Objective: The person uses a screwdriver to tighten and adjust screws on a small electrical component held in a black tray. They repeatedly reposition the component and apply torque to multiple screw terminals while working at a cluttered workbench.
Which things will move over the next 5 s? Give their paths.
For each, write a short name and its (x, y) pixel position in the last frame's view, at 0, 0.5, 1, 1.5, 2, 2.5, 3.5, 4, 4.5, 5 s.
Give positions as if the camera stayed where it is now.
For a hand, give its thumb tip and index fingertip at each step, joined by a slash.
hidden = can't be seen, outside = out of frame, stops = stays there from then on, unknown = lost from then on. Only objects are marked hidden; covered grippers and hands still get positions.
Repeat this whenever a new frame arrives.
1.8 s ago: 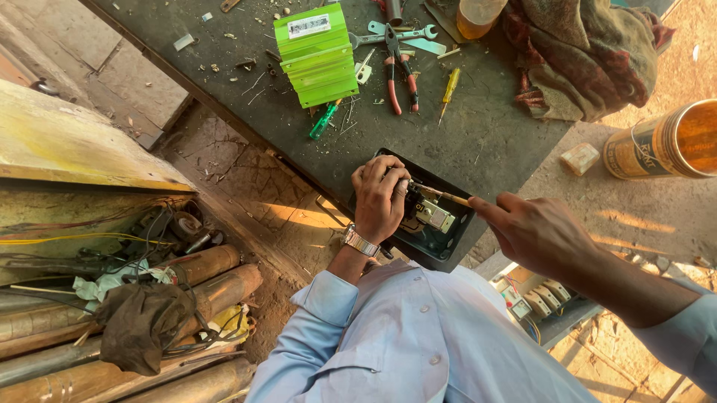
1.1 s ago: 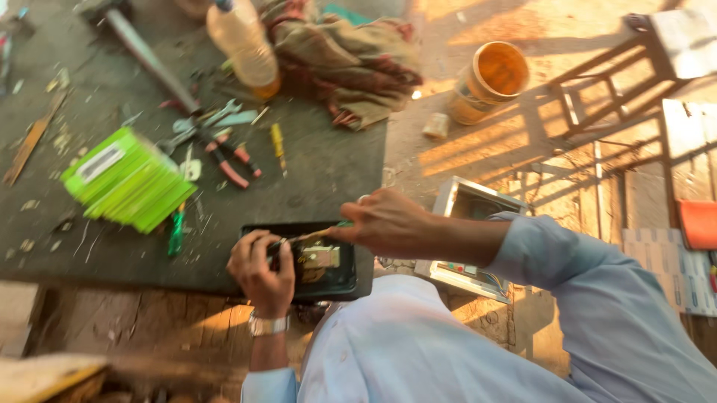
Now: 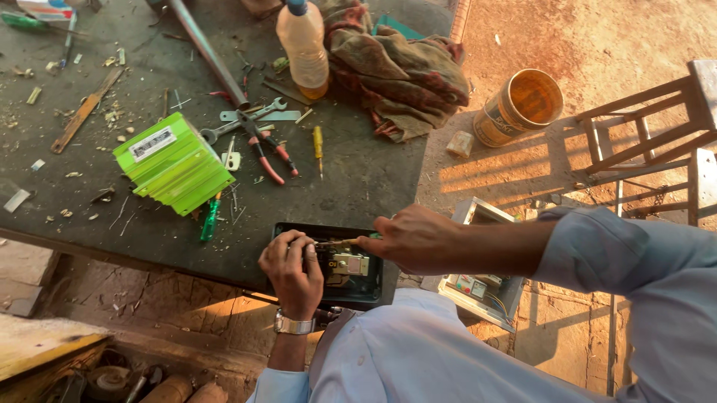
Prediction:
green-handled screwdriver: (361, 240) (356, 237) (379, 239) (369, 258) (367, 259) (370, 253) (359, 259) (363, 259) (360, 262) (360, 256)
left hand: (311, 244)/(309, 240) (308, 242)/(307, 237) (305, 255)/(304, 243) (319, 269)/(314, 255) stops
right hand: (387, 255)/(358, 238) (381, 242)/(352, 237) (393, 249)/(387, 240) (380, 257)/(375, 250) (379, 265)/(371, 254) (383, 246)/(379, 233) (368, 257)/(369, 222) (376, 263)/(362, 243) (390, 260)/(366, 244) (389, 249)/(370, 239)

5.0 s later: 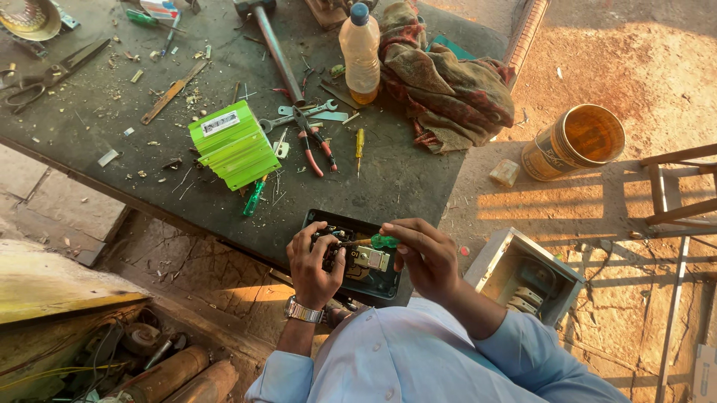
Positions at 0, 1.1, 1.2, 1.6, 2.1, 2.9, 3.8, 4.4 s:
right hand: (405, 241)/(389, 228) (407, 236)/(391, 226) (404, 240)/(390, 221) (396, 254)/(373, 237) (391, 250)/(376, 240) (399, 248)/(401, 260) (408, 224)/(404, 250) (390, 237)/(383, 250)

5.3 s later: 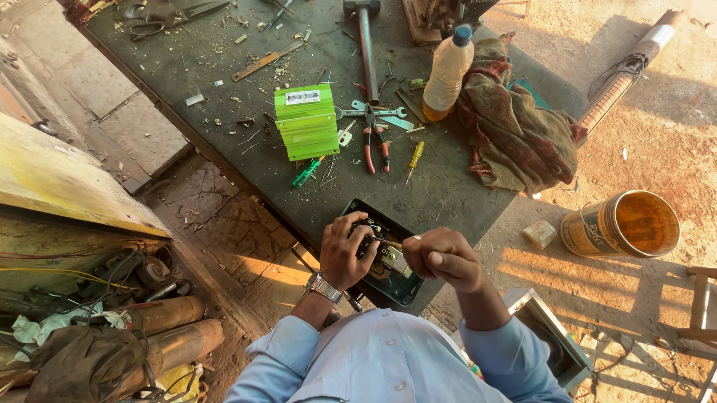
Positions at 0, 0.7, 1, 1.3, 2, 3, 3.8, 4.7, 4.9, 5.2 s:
right hand: (437, 257)/(443, 275) (455, 239)/(448, 264) (457, 237)/(448, 261) (441, 248)/(439, 269) (445, 237)/(447, 262) (444, 236)/(450, 253) (446, 234)/(444, 252) (446, 246)/(445, 262) (446, 246)/(445, 262) (444, 239)/(442, 256)

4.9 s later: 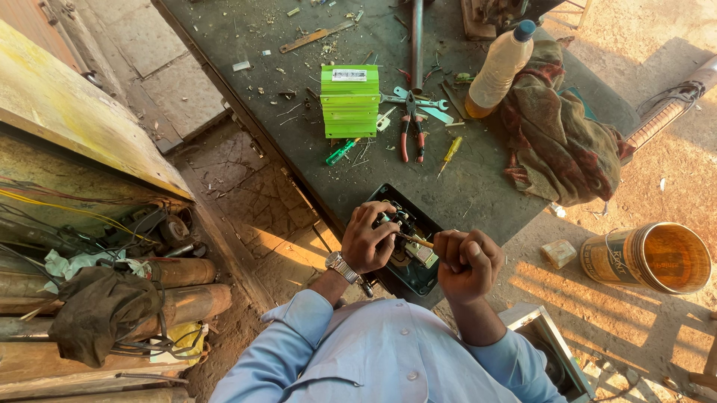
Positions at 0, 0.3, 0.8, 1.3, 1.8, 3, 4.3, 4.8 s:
right hand: (473, 245)/(468, 262) (473, 238)/(467, 255) (481, 238)/(470, 255) (464, 247)/(463, 262) (477, 240)/(469, 257) (494, 230)/(478, 242) (485, 237)/(467, 256) (503, 230)/(481, 247)

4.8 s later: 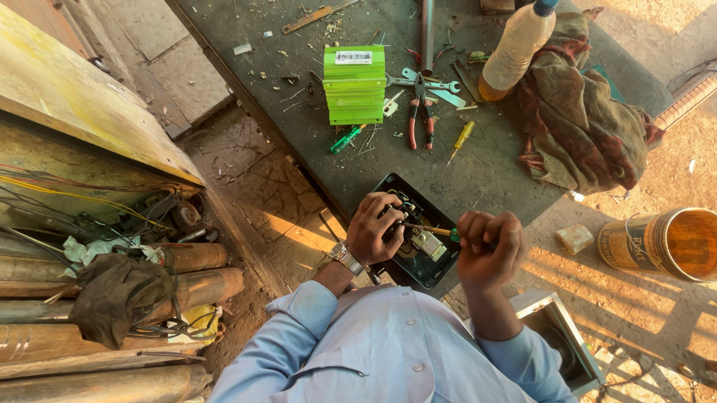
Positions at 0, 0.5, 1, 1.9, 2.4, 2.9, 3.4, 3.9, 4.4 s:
right hand: (515, 225)/(491, 241) (482, 243)/(466, 255) (486, 239)/(477, 255) (468, 261)/(477, 266) (519, 218)/(497, 237) (484, 250)/(473, 263) (484, 255)/(469, 262) (483, 269)/(485, 274) (487, 266)/(485, 274)

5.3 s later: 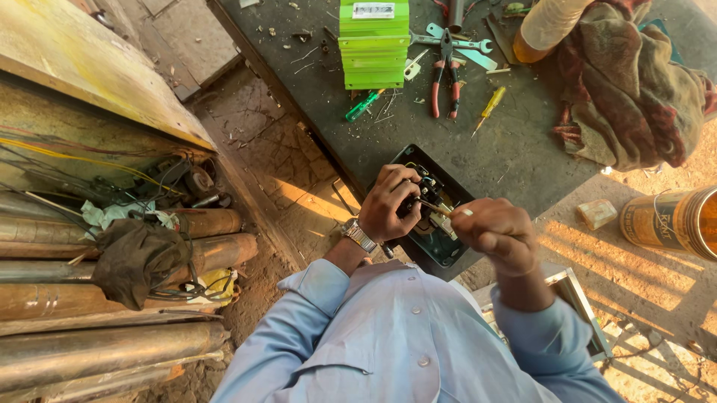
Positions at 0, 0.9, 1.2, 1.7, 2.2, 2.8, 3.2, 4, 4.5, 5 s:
green-handled screwdriver: (453, 215) (456, 221) (460, 216) (450, 218) (459, 221) (455, 215) (452, 214) (444, 217) (447, 223) (443, 231)
left hand: (419, 202)/(414, 196) (418, 201)/(413, 194) (418, 202)/(419, 195) (416, 202)/(416, 194) (416, 206)/(414, 199) (396, 208)/(415, 197) (394, 208)/(414, 195) (397, 208)/(414, 195) (410, 205)/(404, 195) (411, 203)/(402, 193)
right hand: (489, 242)/(497, 251) (495, 247)/(500, 258) (508, 224)/(507, 245) (486, 253)/(497, 255) (522, 236)/(497, 253) (511, 219)/(496, 236) (509, 215)/(493, 228) (497, 241)/(472, 225) (486, 247)/(467, 233) (488, 260)/(469, 250)

